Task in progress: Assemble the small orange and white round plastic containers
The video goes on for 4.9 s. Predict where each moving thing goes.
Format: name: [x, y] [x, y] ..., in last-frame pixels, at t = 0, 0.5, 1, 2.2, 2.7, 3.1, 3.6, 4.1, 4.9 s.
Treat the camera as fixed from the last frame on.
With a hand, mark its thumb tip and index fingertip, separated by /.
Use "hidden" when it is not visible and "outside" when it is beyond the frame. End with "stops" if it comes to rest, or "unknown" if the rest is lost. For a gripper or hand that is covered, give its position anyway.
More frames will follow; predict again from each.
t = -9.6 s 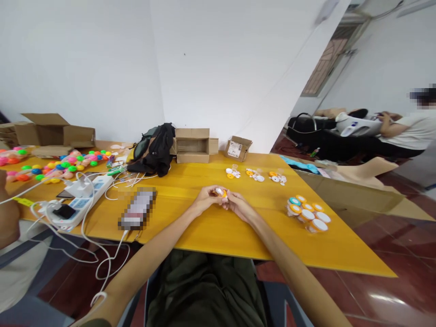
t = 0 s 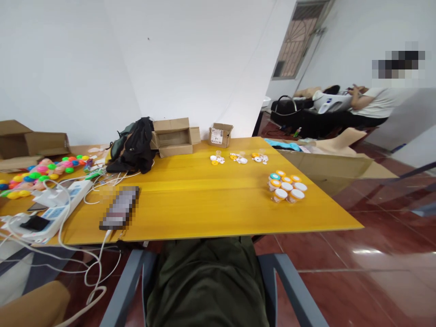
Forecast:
orange plastic ring: hidden hidden hidden hidden hidden hidden [197, 180] [202, 177] [206, 185]
white round cap: [213, 158] [213, 158] [213, 158] [197, 166] [194, 168] [191, 169] [188, 171] stops
small white plastic disc: [221, 161] [221, 161] [221, 161] [221, 161] [221, 161] [221, 161] [204, 175] stops

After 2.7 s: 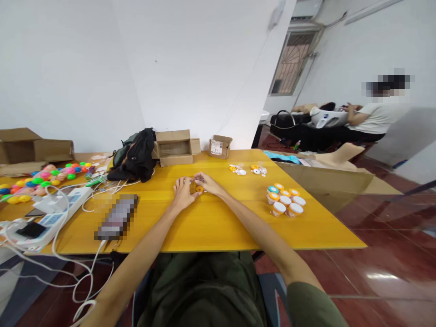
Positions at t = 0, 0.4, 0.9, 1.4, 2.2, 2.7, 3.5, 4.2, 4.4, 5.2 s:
orange plastic ring: hidden hidden [196, 190] [201, 187] [204, 195] [205, 196] [217, 186] hidden hidden hidden
small white plastic disc: [221, 172] [221, 172] [204, 185] [204, 185] [205, 184] [205, 184] [205, 184] [205, 188] stops
left hand: [199, 192]/[195, 183] [198, 193]/[198, 193] [198, 193]/[198, 193] [202, 191]/[201, 186] [200, 195]/[204, 198] [197, 195]/[202, 199] [193, 186]/[201, 186] [202, 190]/[206, 191] [201, 190]/[205, 192] [196, 194]/[201, 183]
right hand: [193, 183]/[192, 180] [193, 180]/[192, 175] [205, 187]/[202, 185] [201, 185]/[198, 188] [199, 192]/[202, 196] [200, 193]/[202, 196] [219, 184]/[214, 185] [209, 187]/[205, 187] stops

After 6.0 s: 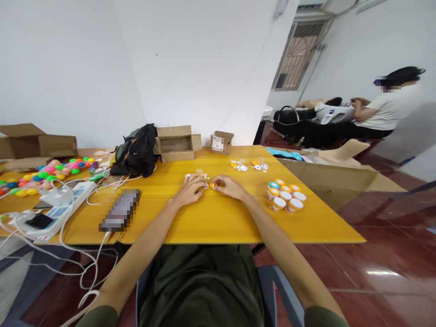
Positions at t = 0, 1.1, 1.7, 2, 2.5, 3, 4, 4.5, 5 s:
orange plastic ring: [213, 185] [211, 189] [210, 190] [209, 192] [205, 194] stops
left hand: [200, 190]/[209, 189] [196, 185]/[201, 183] [209, 194]/[213, 189] [208, 195]/[211, 192] [206, 198]/[206, 193] stops
right hand: [212, 188]/[210, 187] [208, 180]/[201, 180] [215, 188]/[210, 190] [213, 188]/[210, 190] [210, 192]/[209, 197] [210, 191]/[209, 195] [210, 188]/[206, 190] [215, 188]/[213, 191] [216, 188]/[215, 191]

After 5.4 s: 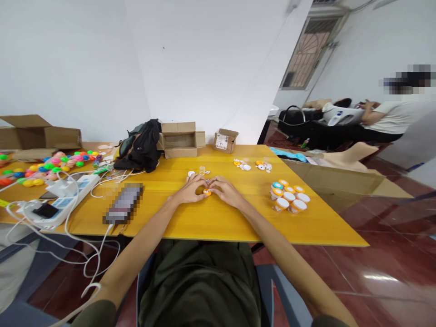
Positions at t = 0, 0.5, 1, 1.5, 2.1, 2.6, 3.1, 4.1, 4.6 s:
left hand: [207, 195]/[207, 192] [209, 195]/[207, 193] [209, 195]/[206, 193] [208, 196]/[206, 192] [208, 197]/[206, 191] [192, 180]/[195, 176] [192, 182]/[196, 178] [209, 196]/[208, 193] [210, 195]/[209, 192]
right hand: [208, 190]/[207, 192] [208, 191]/[205, 194] [209, 191]/[204, 196] [213, 185]/[210, 188] [212, 185]/[209, 186] [206, 178]/[203, 178] [201, 177]/[197, 179] [209, 189]/[209, 192] [209, 192]/[207, 196]

